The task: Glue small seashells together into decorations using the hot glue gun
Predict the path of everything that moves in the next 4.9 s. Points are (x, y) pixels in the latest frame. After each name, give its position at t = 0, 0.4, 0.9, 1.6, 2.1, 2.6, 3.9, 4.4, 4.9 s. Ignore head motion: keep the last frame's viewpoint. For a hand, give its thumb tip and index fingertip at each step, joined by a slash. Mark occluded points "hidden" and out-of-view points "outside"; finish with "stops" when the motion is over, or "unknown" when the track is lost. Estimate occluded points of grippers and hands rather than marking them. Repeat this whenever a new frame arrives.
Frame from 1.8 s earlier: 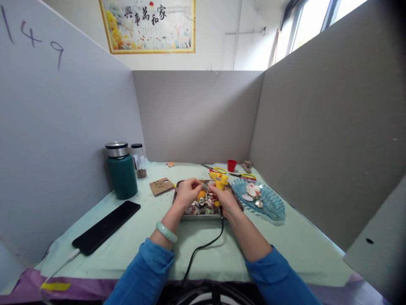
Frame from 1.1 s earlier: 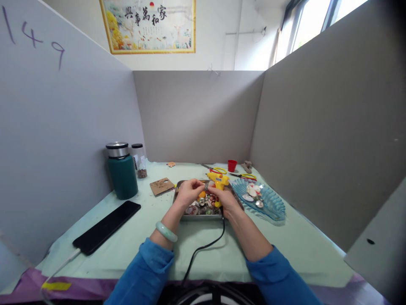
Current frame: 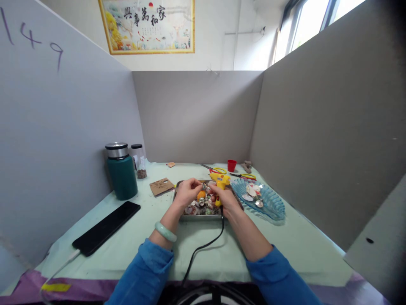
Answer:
yellow hot glue gun: (220, 180) (220, 181) (220, 181) (219, 180) (219, 180) (217, 180) (211, 183) stops
small gray patterned seashell: (206, 186) (208, 189) (208, 190) (208, 191) (207, 190) (205, 189) (205, 200) stops
small pale seashell: hidden hidden hidden hidden (201, 190) (202, 184) (189, 177) stops
left hand: (202, 186)/(200, 188) (199, 186)/(199, 187) (200, 189)/(200, 190) (200, 204)/(203, 205) (199, 189)/(200, 191) (205, 183)/(202, 185) (189, 177)/(188, 174) stops
right hand: (209, 184)/(211, 186) (209, 184)/(210, 186) (209, 185)/(211, 186) (208, 186)/(210, 187) (208, 185)/(210, 186) (206, 186)/(206, 186) (203, 190)/(200, 192) stops

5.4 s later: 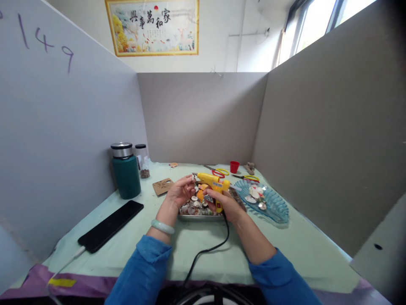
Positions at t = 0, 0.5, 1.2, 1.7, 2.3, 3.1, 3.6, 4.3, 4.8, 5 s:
small gray patterned seashell: (209, 198) (207, 200) (209, 198) (208, 200) (208, 200) (208, 200) (207, 196) (207, 188) stops
small pale seashell: (194, 177) (192, 177) (194, 177) (192, 178) (192, 177) (193, 178) (194, 178) (203, 183) stops
left hand: (194, 179)/(193, 176) (192, 177)/(191, 175) (194, 179)/(193, 177) (192, 178)/(191, 176) (192, 178)/(191, 176) (192, 178)/(191, 176) (195, 178)/(194, 177) (204, 185)/(204, 184) stops
right hand: (207, 191)/(204, 191) (206, 193)/(204, 194) (207, 191)/(205, 191) (206, 192)/(204, 193) (206, 193)/(204, 194) (206, 192)/(204, 193) (206, 193)/(204, 191) (207, 190)/(208, 185) (209, 186)/(208, 187) (212, 184)/(211, 186)

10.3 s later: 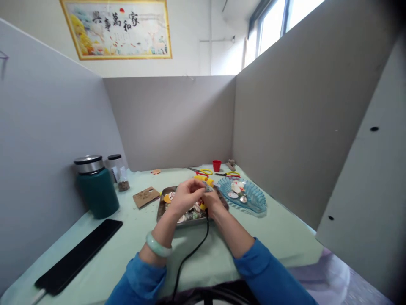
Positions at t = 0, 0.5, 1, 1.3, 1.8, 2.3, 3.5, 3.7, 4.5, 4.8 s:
small gray patterned seashell: (208, 188) (226, 194) (243, 199) stops
orange scallop shell: (187, 199) (187, 199) (187, 199) (187, 199) (187, 199) (188, 199) (188, 191) (192, 192) (194, 191) (189, 192)
left hand: (207, 190)/(205, 189) (245, 195)/(249, 194) (213, 171)/(212, 178) (183, 187)/(182, 190) (178, 199)/(186, 193) (185, 203)/(190, 199) (187, 191)/(188, 192) (193, 192)/(194, 191) (197, 189)/(197, 190) (194, 188)/(193, 191)

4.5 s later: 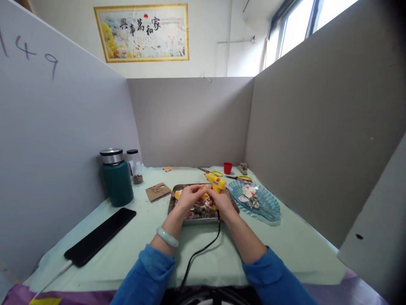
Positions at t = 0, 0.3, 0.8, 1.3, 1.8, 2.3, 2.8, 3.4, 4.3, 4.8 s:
orange scallop shell: (205, 190) (201, 190) (197, 187) stops
left hand: (208, 189)/(208, 190) (205, 187)/(203, 190) (199, 186)/(197, 187) (199, 186)/(199, 187) (198, 184)/(198, 187) (199, 184)/(199, 187) (199, 185)/(199, 186) (199, 185)/(198, 186) stops
right hand: (206, 188)/(207, 190) (203, 188)/(206, 192) (206, 189)/(209, 198) stops

